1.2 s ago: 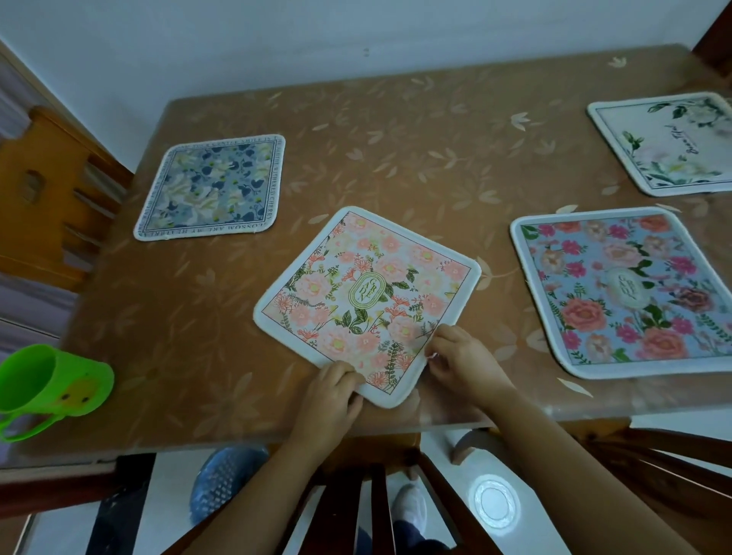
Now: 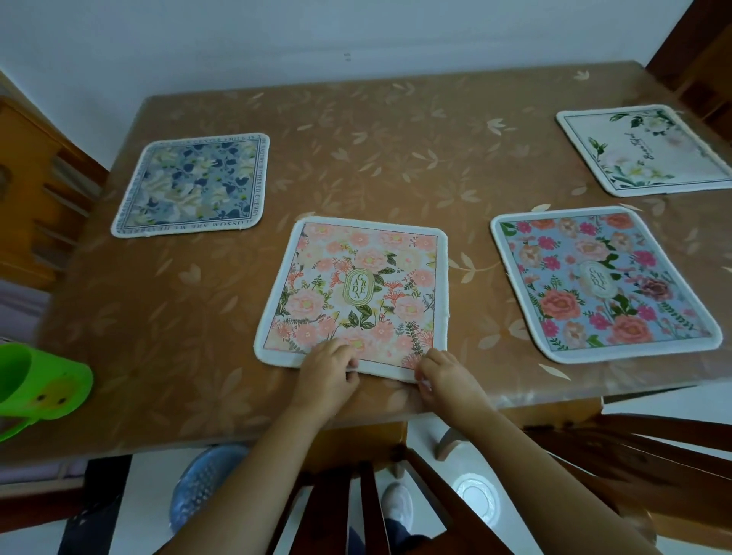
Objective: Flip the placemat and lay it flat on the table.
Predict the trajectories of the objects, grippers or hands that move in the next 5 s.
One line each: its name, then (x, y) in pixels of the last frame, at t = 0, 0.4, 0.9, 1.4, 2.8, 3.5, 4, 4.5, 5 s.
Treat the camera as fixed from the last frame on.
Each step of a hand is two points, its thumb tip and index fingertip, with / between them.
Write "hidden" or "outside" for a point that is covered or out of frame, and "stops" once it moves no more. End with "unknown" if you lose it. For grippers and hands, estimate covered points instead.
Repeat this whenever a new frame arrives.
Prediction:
pink floral placemat: (358, 288) (332, 299) (337, 302) (337, 302) (336, 296) stops
left hand: (348, 370)/(352, 366) (335, 387)/(334, 381) (325, 397)/(326, 393) (315, 396)/(314, 395) (334, 306)/(325, 276) (317, 276)/(298, 252) (321, 346)/(306, 318) (332, 387)/(322, 354) (348, 450)/(339, 404)
right hand: (420, 377)/(418, 372) (413, 376)/(409, 366) (421, 385)/(420, 379) (421, 384)/(420, 378) (344, 303)/(346, 266) (360, 257)/(376, 230) (361, 337)/(389, 297) (378, 374)/(389, 341) (414, 444)/(427, 395)

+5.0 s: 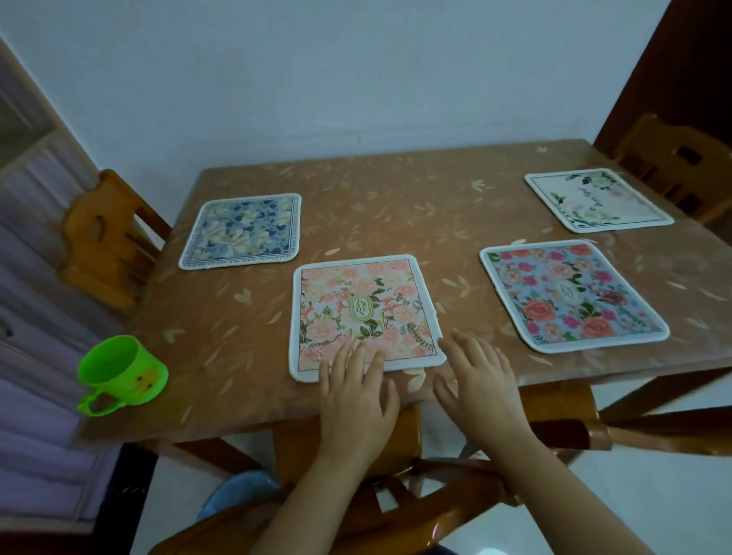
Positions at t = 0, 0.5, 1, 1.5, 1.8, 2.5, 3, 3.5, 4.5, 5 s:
left hand: (388, 384)/(379, 357) (444, 373)/(435, 345) (557, 303)/(544, 281) (575, 317)/(558, 309) (568, 344)/(557, 331) (569, 360)/(573, 351) (562, 357)/(563, 351) (567, 354)/(559, 342) (536, 273)/(521, 252) (531, 285)/(515, 263)
right hand: (434, 382)/(441, 347) (483, 355)/(489, 321) (612, 293)/(614, 265) (618, 315)/(615, 295) (621, 329)/(615, 311) (639, 350)/(637, 342) (632, 344)/(629, 336) (620, 337)/(616, 327) (533, 263)/(526, 242) (558, 280)/(565, 261)

